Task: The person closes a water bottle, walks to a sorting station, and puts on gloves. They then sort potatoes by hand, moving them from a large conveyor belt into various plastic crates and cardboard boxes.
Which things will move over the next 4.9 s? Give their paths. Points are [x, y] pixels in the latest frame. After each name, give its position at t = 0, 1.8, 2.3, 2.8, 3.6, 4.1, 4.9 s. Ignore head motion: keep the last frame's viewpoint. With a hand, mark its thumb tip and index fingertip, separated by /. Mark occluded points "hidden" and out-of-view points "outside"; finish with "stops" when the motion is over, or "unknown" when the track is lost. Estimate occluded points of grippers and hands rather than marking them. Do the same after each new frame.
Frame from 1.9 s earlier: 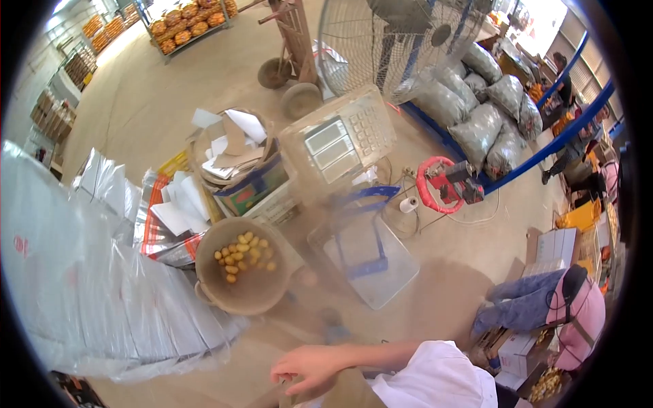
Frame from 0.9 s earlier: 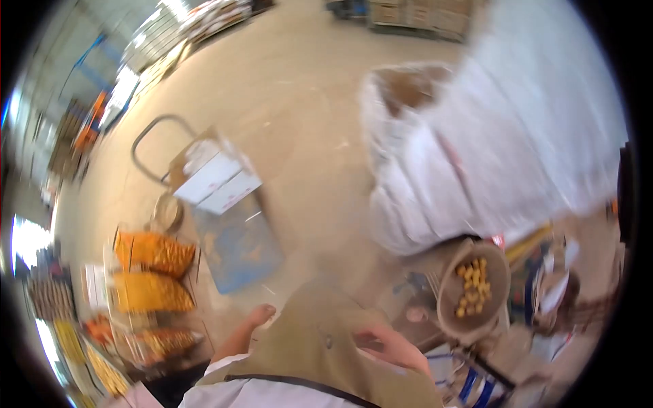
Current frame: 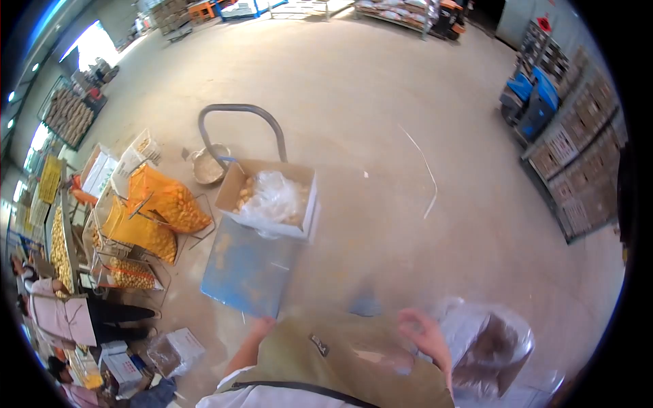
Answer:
left hand: [275, 320]/[273, 321] [188, 82]/[184, 85] [175, 78]/[175, 82] [183, 114]/[186, 117] unknown
right hand: [399, 330]/[401, 314] [275, 56]/[276, 58] [242, 58]/[243, 59] [166, 64]/[167, 65] unknown

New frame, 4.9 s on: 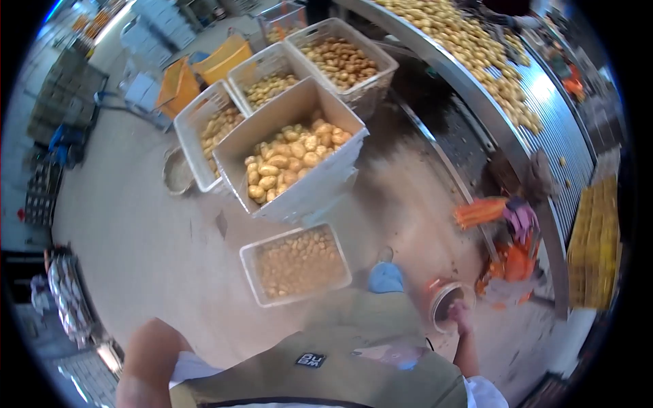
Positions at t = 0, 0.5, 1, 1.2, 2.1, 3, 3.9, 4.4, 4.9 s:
white cardboard box of potatoes: [293, 155] [291, 153] [294, 164] [311, 157] [300, 162] stops
right hand: [454, 303]/[452, 304] [365, 118]/[373, 118] [338, 109]/[350, 111] [358, 108]/[367, 110] [342, 111]/[355, 114] stops

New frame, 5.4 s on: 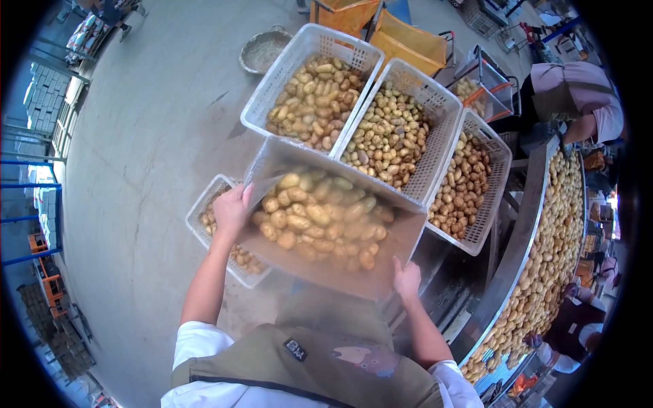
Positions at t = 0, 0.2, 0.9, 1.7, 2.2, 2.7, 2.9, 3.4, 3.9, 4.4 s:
white cardboard box of potatoes: [326, 218] [326, 218] [326, 218] [323, 220] [311, 212] [316, 207] [341, 216] [379, 245] [363, 226] [342, 231]
left hand: [252, 187]/[243, 196] [251, 188]/[242, 198] [252, 187]/[244, 195] [253, 188]/[245, 196] [255, 192]/[254, 195] [312, 215]/[304, 199] [399, 253]/[396, 233] [476, 292]/[481, 279] [457, 269]/[457, 261] [438, 273]/[436, 268]
right hand: [395, 259]/[401, 266] [394, 258]/[401, 267] [395, 258]/[401, 269] [402, 265]/[409, 262] outside/[427, 405] [362, 397]/[362, 392] [377, 400]/[377, 397] [348, 397]/[345, 395] [356, 406]/[354, 401] outside

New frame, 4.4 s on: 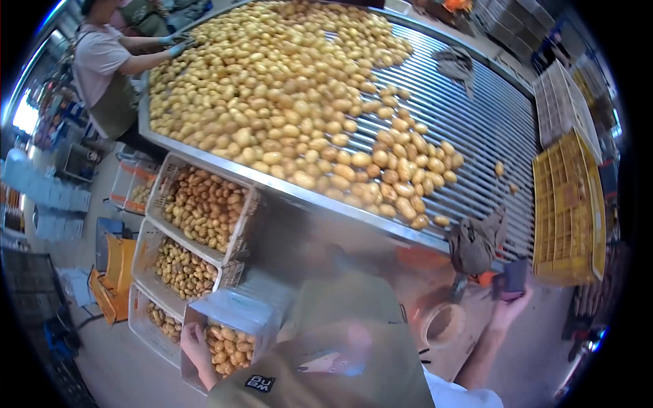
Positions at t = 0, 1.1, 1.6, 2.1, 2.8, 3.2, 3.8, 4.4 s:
purple and grey work glove: [512, 278] [266, 280] [230, 311] [233, 315] [231, 337] [218, 333] [221, 314] [215, 321]
purple and grey work glove: [512, 278] [208, 343] [240, 342] [231, 334] [217, 346] [233, 360] [234, 340] hidden
left hand: [196, 326]/[195, 325] [236, 326]/[224, 324] [245, 313]/[235, 310] [249, 324]/[234, 320] [227, 333]/[233, 330] [223, 339]/[234, 338] [227, 328]/[228, 323] [247, 334]/[237, 328]
right hand: [524, 281]/[519, 268] [267, 283]/[268, 272] [236, 294]/[238, 292] [229, 297]/[232, 296] [226, 318]/[229, 313] [242, 325]/[231, 313] [211, 298]/[214, 299] [221, 315]/[219, 306]

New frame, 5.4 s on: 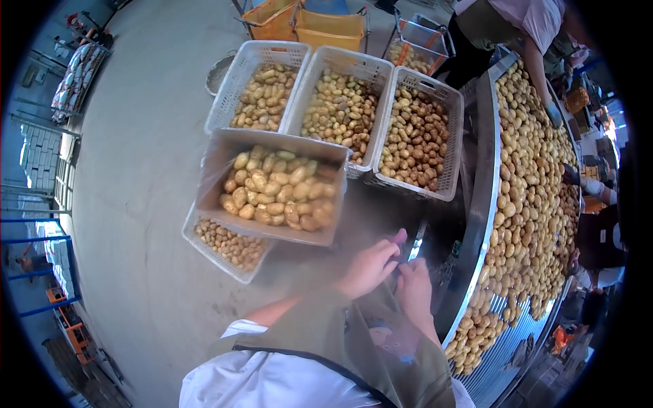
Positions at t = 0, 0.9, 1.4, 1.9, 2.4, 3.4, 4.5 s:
purple and grey work glove: [398, 255] [427, 242] [435, 220] [457, 205] [464, 218] [464, 222] [452, 269]
left hand: [394, 263]/[394, 254] [426, 267]/[430, 263] [448, 251]/[455, 247] [464, 243]/[465, 240] [464, 252]/[462, 248] [456, 266]/[460, 261] [433, 234]/[432, 237]
right hand: [405, 271]/[402, 267] [435, 250]/[426, 234] [437, 204]/[430, 189] [460, 181]/[444, 159] [465, 194]/[459, 182] [472, 204]/[464, 184] [454, 243]/[442, 240]

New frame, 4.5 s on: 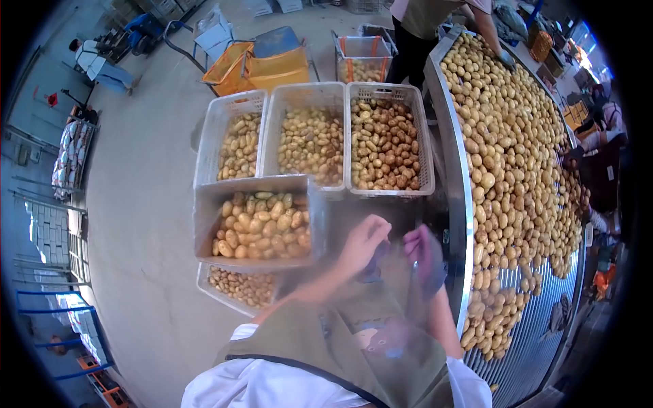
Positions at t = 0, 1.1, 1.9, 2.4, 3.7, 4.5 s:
purple and grey work glove: [425, 257] [387, 278] [386, 267] [377, 268] [360, 279] [313, 267]
purple and grey work glove: [375, 260] [379, 242] [374, 211] [367, 208] [354, 212] [213, 238]
left hand: [389, 229]/[391, 232] [365, 247]/[372, 247] [382, 209]/[391, 207] [352, 192]/[366, 193] [355, 184]/[380, 180] [214, 232]/[219, 211]
right hand: [419, 232]/[407, 233] [370, 253]/[369, 243] [364, 249]/[365, 242] [353, 252]/[353, 245] [335, 269]/[335, 263] [290, 261]/[290, 244]

